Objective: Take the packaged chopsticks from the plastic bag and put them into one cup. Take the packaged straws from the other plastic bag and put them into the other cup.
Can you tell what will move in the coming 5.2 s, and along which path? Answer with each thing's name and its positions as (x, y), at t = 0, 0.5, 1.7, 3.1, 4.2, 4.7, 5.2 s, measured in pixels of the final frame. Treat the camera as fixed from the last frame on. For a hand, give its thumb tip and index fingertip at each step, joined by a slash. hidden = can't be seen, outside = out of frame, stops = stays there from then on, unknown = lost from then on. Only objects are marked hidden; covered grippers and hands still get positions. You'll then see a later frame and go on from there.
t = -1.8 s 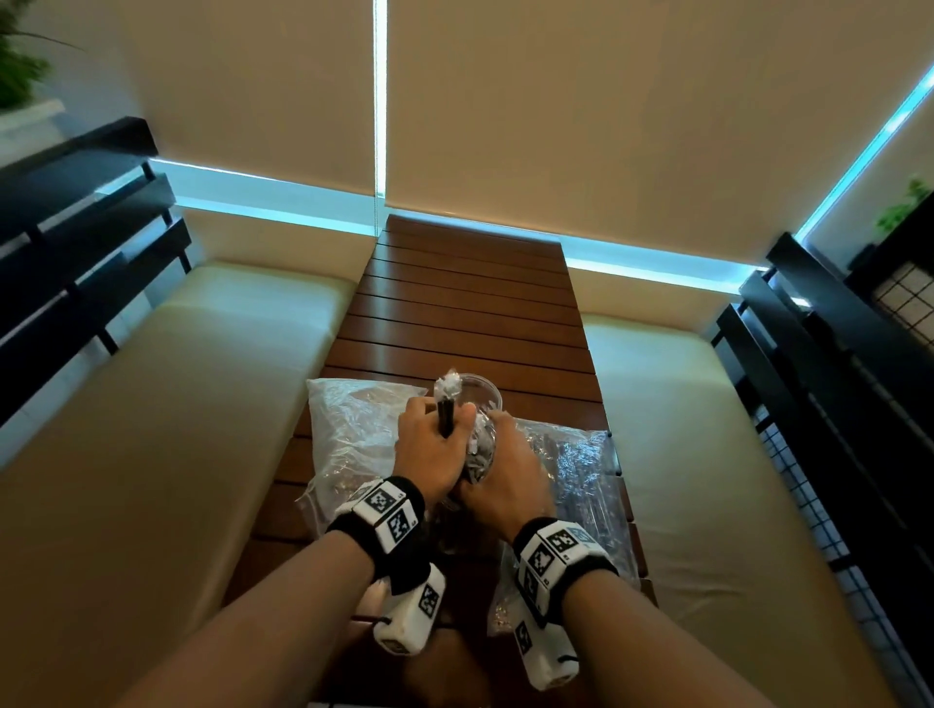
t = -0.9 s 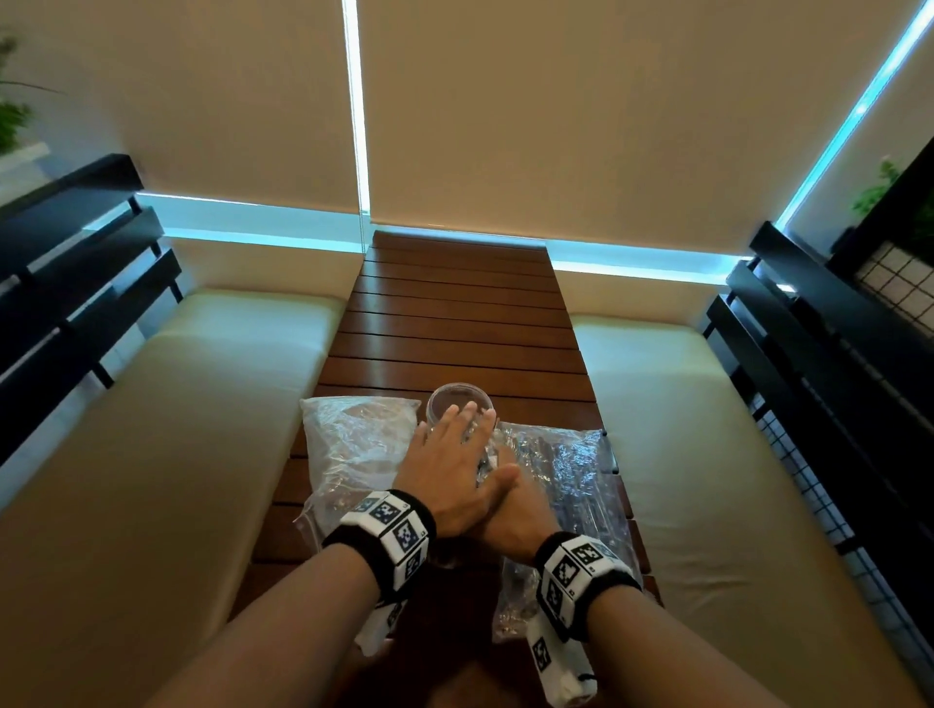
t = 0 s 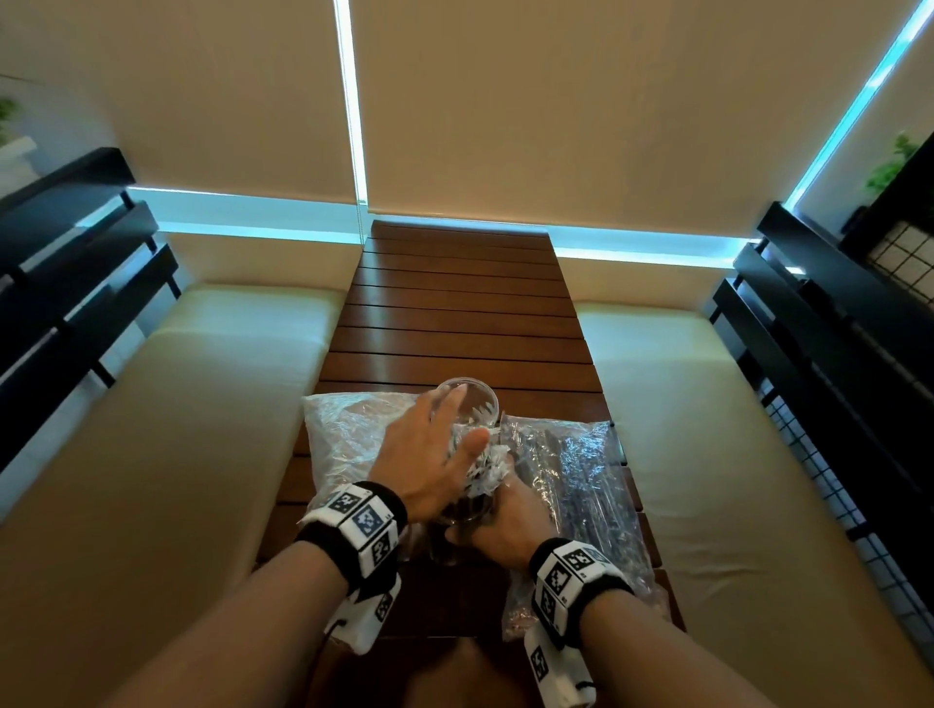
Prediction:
clear cup of wrapped chopsticks: (467, 493) (418, 501) (416, 466) stops
clear plastic cup with printed logo: (471, 407) (471, 407) (471, 407) (471, 407) (471, 407) (477, 426) (527, 500)
clear plastic bag of black straws: (575, 496) (564, 500) (614, 443) (629, 476) (665, 488) (660, 486) (656, 486)
left hand: (488, 431)/(468, 388) (447, 459)/(427, 406) (607, 430)/(574, 463) (590, 438)/(590, 440) (579, 373)/(578, 408) (513, 457)/(509, 426) (543, 473)/(533, 473)
right hand: (451, 536)/(467, 476) (526, 524)/(550, 484) (619, 420)/(625, 435) (598, 441)/(602, 420) (603, 453)/(603, 419) (613, 461)/(608, 409) (601, 447)/(597, 421)

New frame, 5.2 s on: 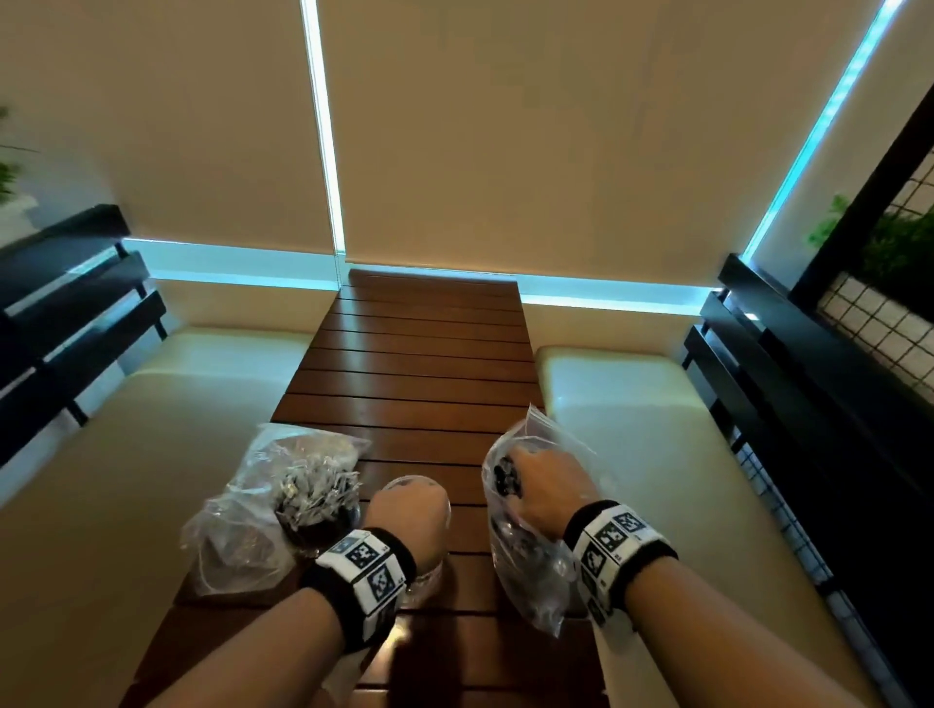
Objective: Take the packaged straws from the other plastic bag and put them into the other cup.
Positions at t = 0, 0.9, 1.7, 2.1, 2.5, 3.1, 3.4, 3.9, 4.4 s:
clear plastic bag of black straws: (531, 526) (513, 535) (516, 537) (517, 534) (508, 549) (497, 558) (495, 559) (490, 559) (508, 538)
bunch of wrapped black straws: hidden hidden hidden (501, 483) (532, 467) (522, 444) (525, 446) (540, 442) (565, 421)
left hand: (441, 513)/(435, 514) (475, 484)/(475, 489) (476, 480)/(479, 489) (479, 459)/(481, 458) (495, 471)/(497, 420) (522, 480)/(525, 467) (510, 474)/(522, 470) (524, 493)/(522, 485) (562, 475)/(523, 423)
right hand: (502, 488)/(503, 463) (510, 496)/(476, 476) (486, 481)/(481, 483) (514, 452)/(501, 449) (554, 398)/(545, 393) (503, 383)/(524, 378) (510, 405)/(523, 403) (535, 372)/(547, 378) (580, 343)/(591, 349)

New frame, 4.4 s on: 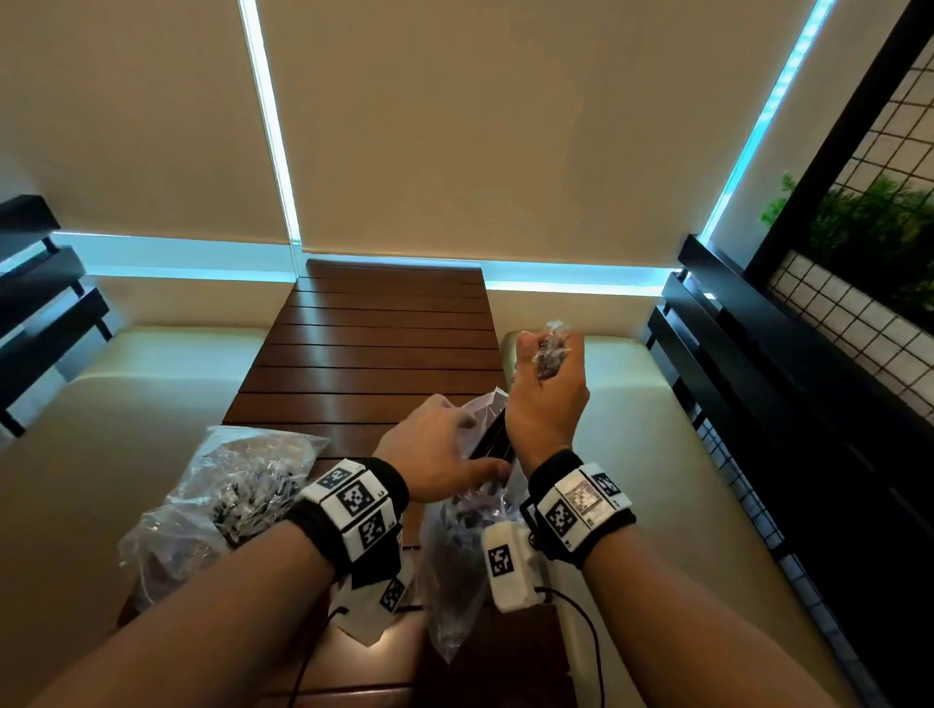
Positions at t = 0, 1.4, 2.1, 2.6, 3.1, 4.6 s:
clear plastic bag of black straws: (463, 533) (470, 535) (455, 531) (455, 531) (455, 531) (478, 502)
bunch of wrapped black straws: (514, 412) (509, 414) (427, 404) (354, 370) (369, 428) (360, 522)
left hand: (512, 467)/(476, 415) (466, 478)/(484, 410) (452, 432)/(432, 432) (389, 395)/(396, 402) (381, 459)/(385, 455) (367, 489)/(363, 431)
right hand: (526, 331)/(538, 336) (520, 315)/(531, 326) (437, 301)/(404, 345) (330, 472)/(381, 332) (327, 421)/(359, 426) (420, 537)/(426, 472)

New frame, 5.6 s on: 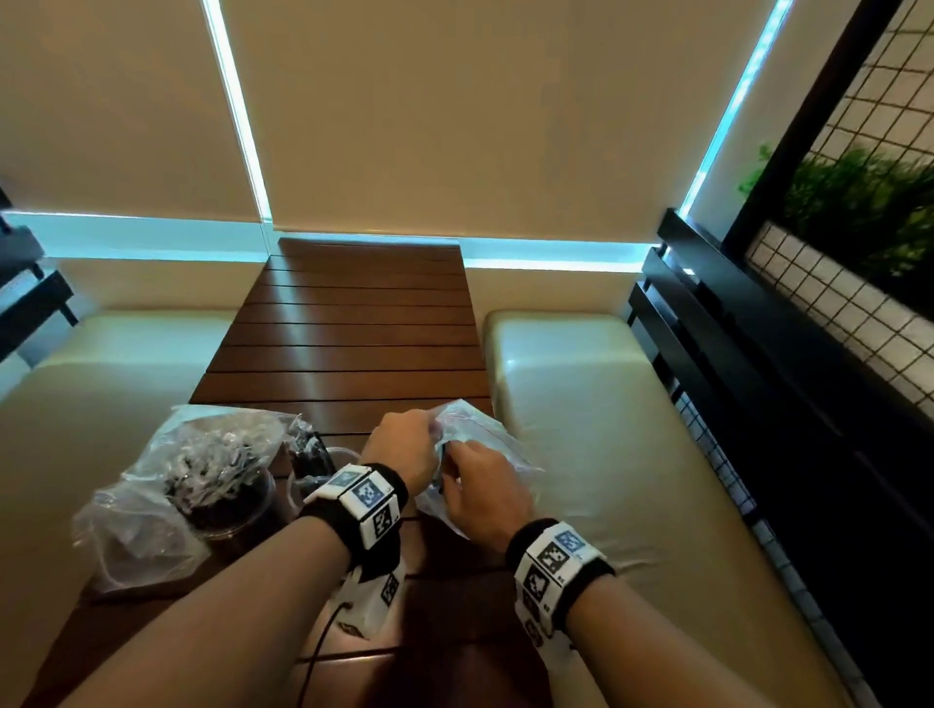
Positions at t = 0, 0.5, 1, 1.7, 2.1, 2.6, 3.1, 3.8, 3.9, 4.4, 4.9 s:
clear plastic cup with printed logo: (318, 486) (318, 486) (318, 486) (318, 486) (318, 486) (318, 486) (318, 486) (323, 512) (323, 518) (326, 522) (335, 532)
clear plastic bag of black straws: (470, 455) (453, 473) (449, 469) (415, 412) (438, 441) (415, 431) stops
bunch of wrapped black straws: hidden hidden hidden (506, 424) (473, 357) (350, 376) (331, 392) (305, 413) (316, 426) (322, 438) hidden
left hand: (431, 430)/(432, 449) (416, 450)/(438, 453) (427, 455)/(430, 448) (456, 457)/(423, 417) (451, 397)/(455, 379) (386, 326)/(369, 347) (377, 353)/(369, 344) (354, 395)/(326, 410) (362, 421)/(343, 429) (364, 393)/(317, 335) (356, 441)/(357, 420)
right hand: (440, 469)/(444, 470) (432, 485)/(439, 482) (445, 472)/(448, 469) (529, 443)/(532, 448) (495, 394)/(493, 388) (351, 473)/(360, 423) (271, 273)/(261, 286) (326, 492)/(333, 441) (316, 494)/(321, 446) (320, 480)/(324, 477) (338, 510)/(348, 468)

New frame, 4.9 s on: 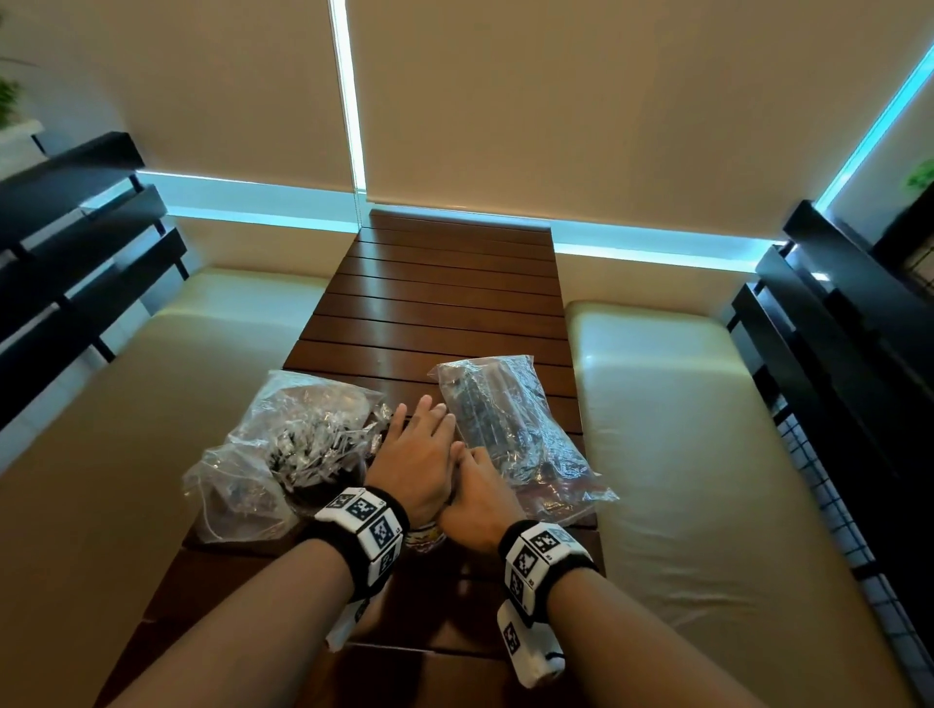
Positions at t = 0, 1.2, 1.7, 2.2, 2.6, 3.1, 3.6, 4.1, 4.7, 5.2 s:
clear plastic bag of black straws: (518, 434) (536, 419) (526, 431) (504, 437) (502, 430) (525, 425) (499, 423) (498, 426) (504, 420) (509, 501)
bunch of wrapped black straws: hidden hidden hidden hidden hidden hidden hidden hidden (550, 416) (505, 318)
left hand: (456, 438)/(452, 412) (510, 418)/(519, 415) (484, 417)/(504, 410) (477, 421)/(498, 415) (472, 403)/(488, 403) (514, 399)/(527, 398) (495, 410)/(508, 411) (480, 409)/(496, 411) (483, 392)/(484, 388) (484, 289)/(519, 324)
right hand: (428, 504)/(439, 461) (534, 483)/(521, 481) (510, 444)/(514, 444) (480, 467)/(490, 460) (498, 447)/(498, 454) (496, 448)/(502, 459) (469, 452)/(477, 430) (487, 471)/(484, 470) (574, 436)/(589, 446) (520, 365)/(525, 363)

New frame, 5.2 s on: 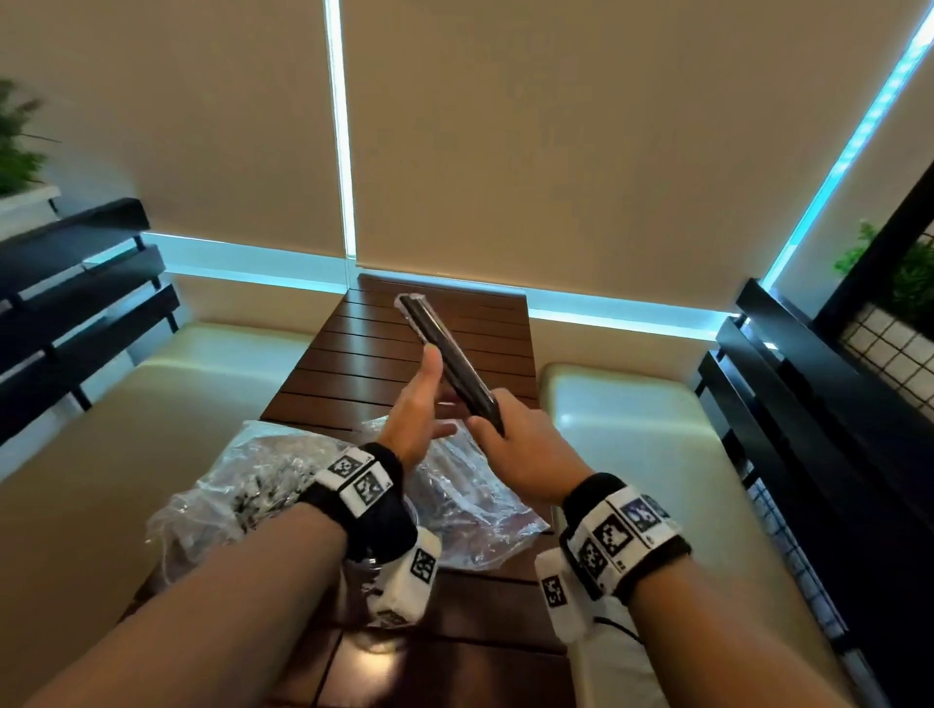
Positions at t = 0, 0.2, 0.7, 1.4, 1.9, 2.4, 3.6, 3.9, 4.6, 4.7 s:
clear plastic cup with printed logo: (382, 562) (382, 562) (382, 562) (382, 562) (382, 562) (382, 577) (392, 581) stops
clear plastic bag of black straws: (464, 499) (464, 499) (464, 499) (464, 499) (464, 499) (464, 499) (453, 466) (456, 472) (425, 494) (434, 490)
bunch of wrapped black straws: (458, 372) (395, 365) (380, 394) (382, 440) (366, 498) hidden hidden hidden hidden hidden
left hand: (438, 347)/(473, 379) (430, 316)/(431, 352) (419, 402)/(398, 423) (409, 447)/(413, 441) (350, 485)/(358, 437) (417, 482)/(400, 434) (444, 477)/(441, 476) (437, 463)/(443, 470) (414, 475)/(425, 476) (419, 473)/(425, 477)
right hand: (469, 414)/(476, 413) (402, 446)/(409, 420) (367, 290)/(353, 303) (350, 396)/(370, 404) (352, 450)/(366, 452) (370, 548)/(394, 495) (481, 497)/(452, 490) (453, 517)/(444, 527) (441, 524)/(444, 525) (445, 525)/(448, 526)

